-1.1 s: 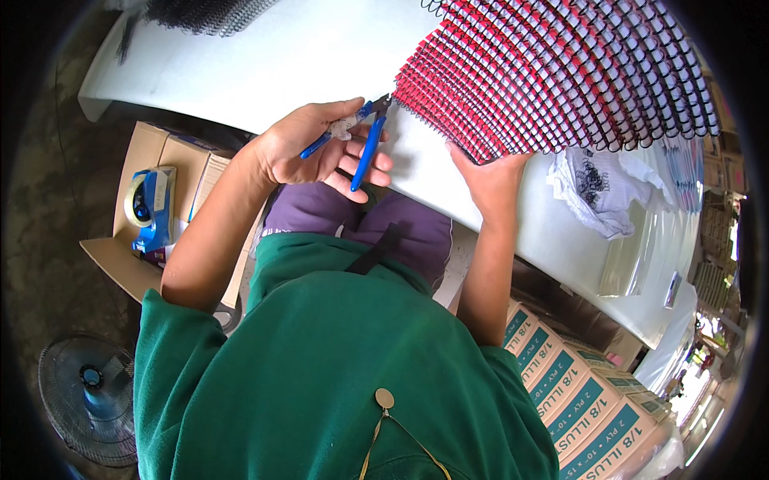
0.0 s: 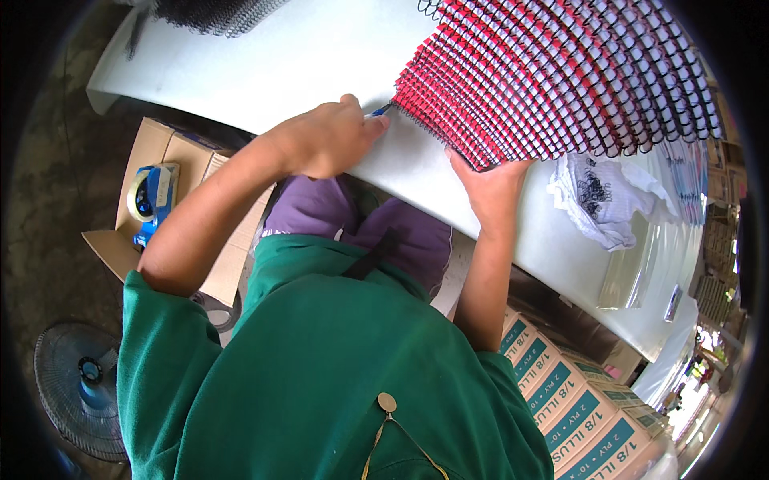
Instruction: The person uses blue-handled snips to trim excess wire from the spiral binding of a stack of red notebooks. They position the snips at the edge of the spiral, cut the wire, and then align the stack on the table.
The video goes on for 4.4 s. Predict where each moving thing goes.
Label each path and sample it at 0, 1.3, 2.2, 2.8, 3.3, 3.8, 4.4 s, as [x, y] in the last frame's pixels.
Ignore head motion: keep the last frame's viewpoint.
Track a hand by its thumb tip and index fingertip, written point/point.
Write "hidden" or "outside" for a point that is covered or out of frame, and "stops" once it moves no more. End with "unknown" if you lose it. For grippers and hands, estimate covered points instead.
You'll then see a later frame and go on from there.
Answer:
blue-handled snips: [380, 112] [435, 79] [438, 81] [433, 77] [436, 84] [438, 78] [443, 81]
left hand: [383, 117]/[349, 131] [411, 47]/[466, 105] [414, 50]/[473, 111] [417, 43]/[465, 99] [414, 38]/[479, 104] [413, 37]/[476, 105] [416, 30]/[485, 103]
right hand: [448, 151]/[531, 125] [459, 14]/[454, 7] [452, 15]/[438, 15] [442, 16]/[426, 7] [451, 5]/[452, 5] [458, 6]/[452, 2] outside

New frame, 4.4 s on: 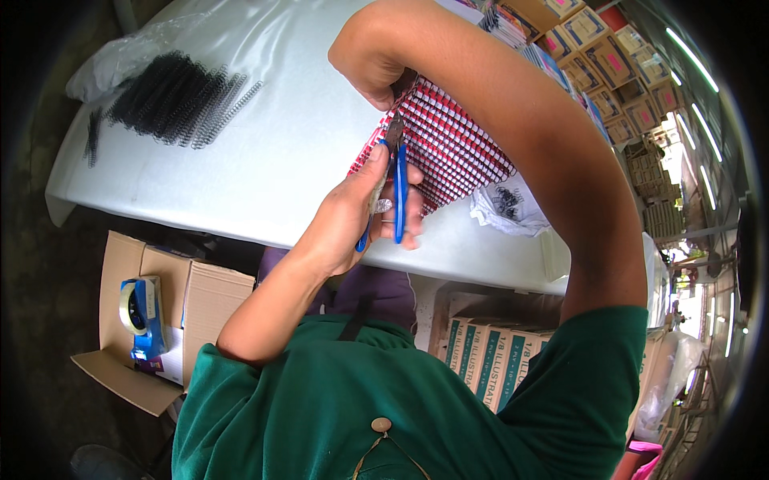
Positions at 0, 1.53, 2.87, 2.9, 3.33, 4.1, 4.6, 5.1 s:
blue-handled snips: [392, 172] [405, 153] [407, 148] [406, 147] [408, 147] [423, 132] stops
left hand: [372, 143]/[417, 177] [382, 120]/[437, 158] [390, 104]/[441, 143] [389, 104]/[437, 144] [387, 108]/[444, 145] [400, 90]/[458, 134] [403, 83]/[445, 128] [408, 90]/[446, 137]
right hand: [396, 106]/[408, 98] [393, 103]/[387, 92] [382, 99]/[397, 84] [381, 100]/[396, 84] [363, 94]/[380, 83] [359, 72]/[386, 63] [345, 57]/[373, 50] [340, 47]/[369, 45]

